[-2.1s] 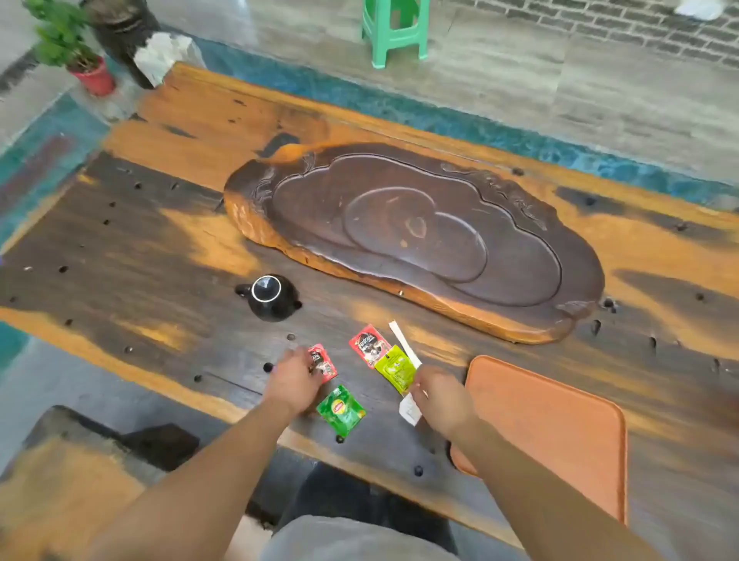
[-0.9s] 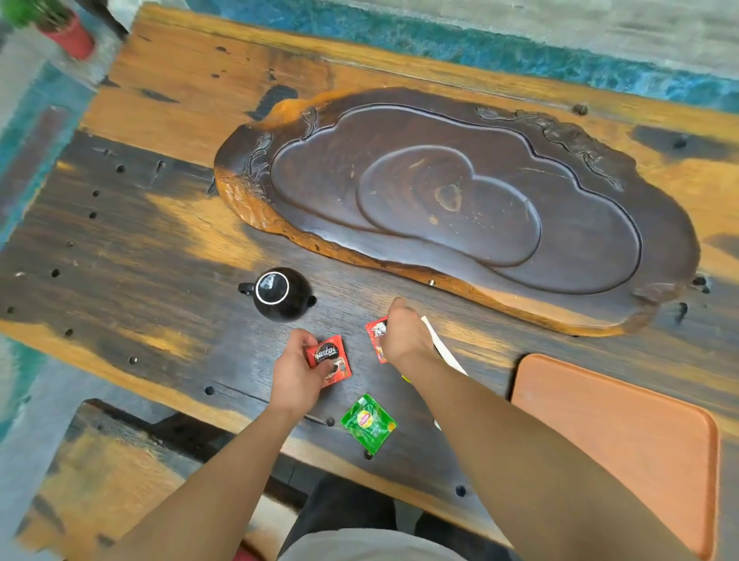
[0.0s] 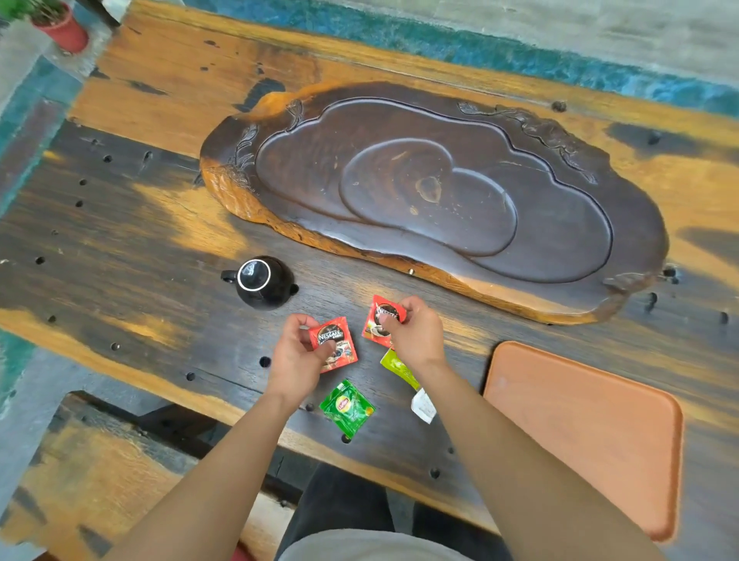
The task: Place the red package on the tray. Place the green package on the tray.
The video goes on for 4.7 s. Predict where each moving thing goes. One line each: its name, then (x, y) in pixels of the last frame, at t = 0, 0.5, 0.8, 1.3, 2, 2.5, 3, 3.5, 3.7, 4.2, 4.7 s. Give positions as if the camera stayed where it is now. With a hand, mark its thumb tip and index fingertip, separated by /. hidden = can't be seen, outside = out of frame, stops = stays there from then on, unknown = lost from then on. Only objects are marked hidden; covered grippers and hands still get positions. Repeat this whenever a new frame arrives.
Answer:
red Nescafe packet: (334, 344) (510, 389) (528, 391) (525, 380) (527, 374) stops
red Nescafe packet: (385, 320) (566, 398) (566, 397) (560, 388) (566, 384) stops
dark green Lipton packet: (346, 408) (346, 408) (346, 408) (346, 408) (346, 408) (353, 408) (350, 402) (353, 386) (386, 383) (514, 431) (513, 431)
lime green Lipton packet: (398, 365) (398, 365) (398, 365) (398, 365) (398, 365) (407, 359) (398, 348) (443, 359) (505, 395) (569, 448) (569, 449)
left hand: (329, 347)/(317, 330) (503, 392)/(510, 372) (525, 390)/(524, 369) (520, 396)/(526, 368) (515, 388)/(526, 366) (358, 398)/(327, 379) (354, 405)/(338, 393) (331, 382)/(341, 366) (368, 371)/(384, 363) (504, 414)/(526, 411) (502, 447)/(515, 424)
right hand: (383, 316)/(393, 318) (566, 397)/(572, 391) (576, 408)/(593, 389) (564, 409)/(565, 380) (564, 401)/(565, 373) (412, 386)/(417, 368) (394, 360)/(401, 347) (441, 357)/(440, 356) (505, 392)/(524, 413) (571, 447)/(589, 437) (563, 470)/(569, 439)

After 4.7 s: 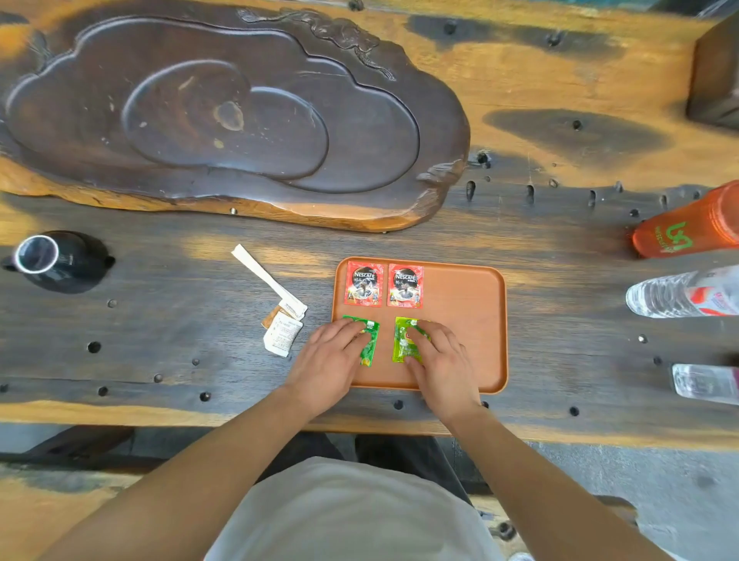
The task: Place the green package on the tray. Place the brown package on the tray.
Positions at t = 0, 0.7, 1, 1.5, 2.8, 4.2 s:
brown and white sugar packet: (276, 315) (276, 315) (276, 315) (276, 315) (230, 325) (366, 369)
brown and white sugar packet: (282, 333) (282, 333) (282, 333) (282, 333) (356, 348) (405, 371)
left hand: (354, 357)/(365, 333) (361, 346)/(369, 320) (354, 345)/(363, 322) (260, 321)/(254, 315) (224, 323)/(233, 319) (364, 362)/(357, 345)
right hand: (412, 360)/(413, 332) (405, 350)/(404, 323) (403, 352)/(404, 327) (299, 346)/(304, 338) (356, 348)/(354, 350) (405, 369)/(428, 363)

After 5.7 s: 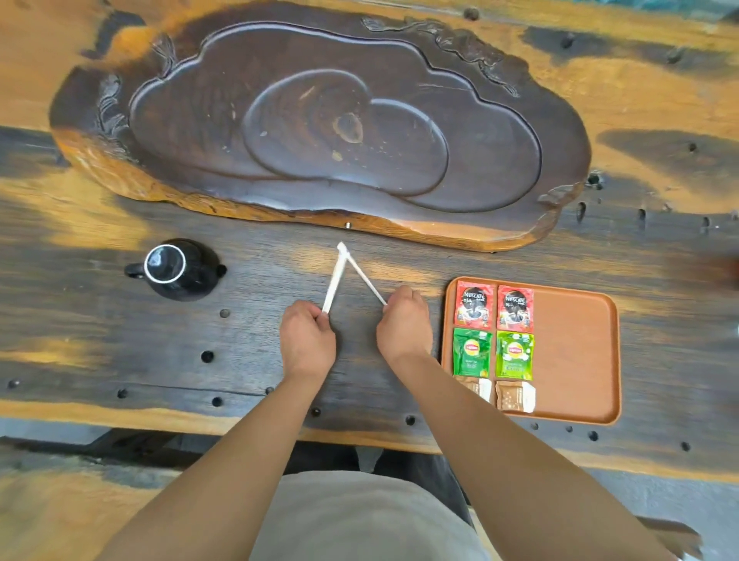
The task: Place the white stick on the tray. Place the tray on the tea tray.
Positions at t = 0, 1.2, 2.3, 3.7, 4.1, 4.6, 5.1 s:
white paper-wrapped stick: (335, 280) (569, 353) (558, 354) (477, 155) stops
white paper-wrapped stick: (364, 276) (597, 353) (589, 356) (508, 158) stops
orange rectangular tray: (531, 349) (531, 349) (531, 349) (536, 354) (514, 322) (451, 179) (446, 144)
left hand: (320, 316)/(322, 319) (552, 372)/(561, 368) (563, 384)/(572, 332) (441, 366)/(467, 351) (403, 342)/(417, 315) (344, 211)/(363, 180) (346, 166)/(367, 141)
right hand: (395, 314)/(395, 301) (598, 386)/(593, 384) (590, 381)/(594, 334) (631, 396)/(617, 371) (621, 367)/(615, 339) (564, 232)/(546, 201) (550, 201)/(522, 172)

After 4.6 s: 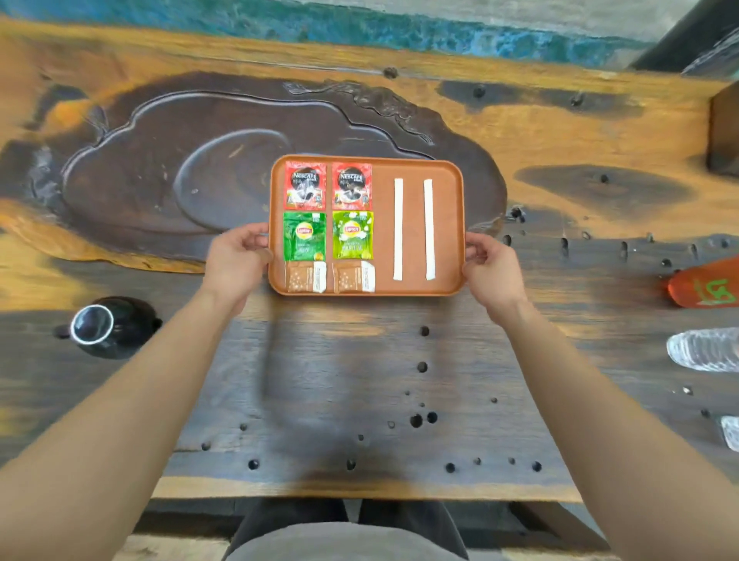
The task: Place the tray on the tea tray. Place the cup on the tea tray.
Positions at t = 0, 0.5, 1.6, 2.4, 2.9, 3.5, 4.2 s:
orange rectangular tray: (367, 226) (364, 192) (372, 193) stops
black cup with white interior: (112, 326) (112, 326) (112, 326) (121, 315) (191, 352) (190, 318) (196, 255)
left hand: (267, 262)/(282, 231) (271, 217)/(289, 194) (156, 328)/(127, 308) (144, 338)/(94, 295) (177, 322)/(172, 336) (161, 332)/(162, 306) (164, 270)/(167, 240)
right hand: (477, 269)/(461, 239) (466, 238)/(440, 213) (263, 350)/(284, 316) (243, 358)/(267, 311) stops

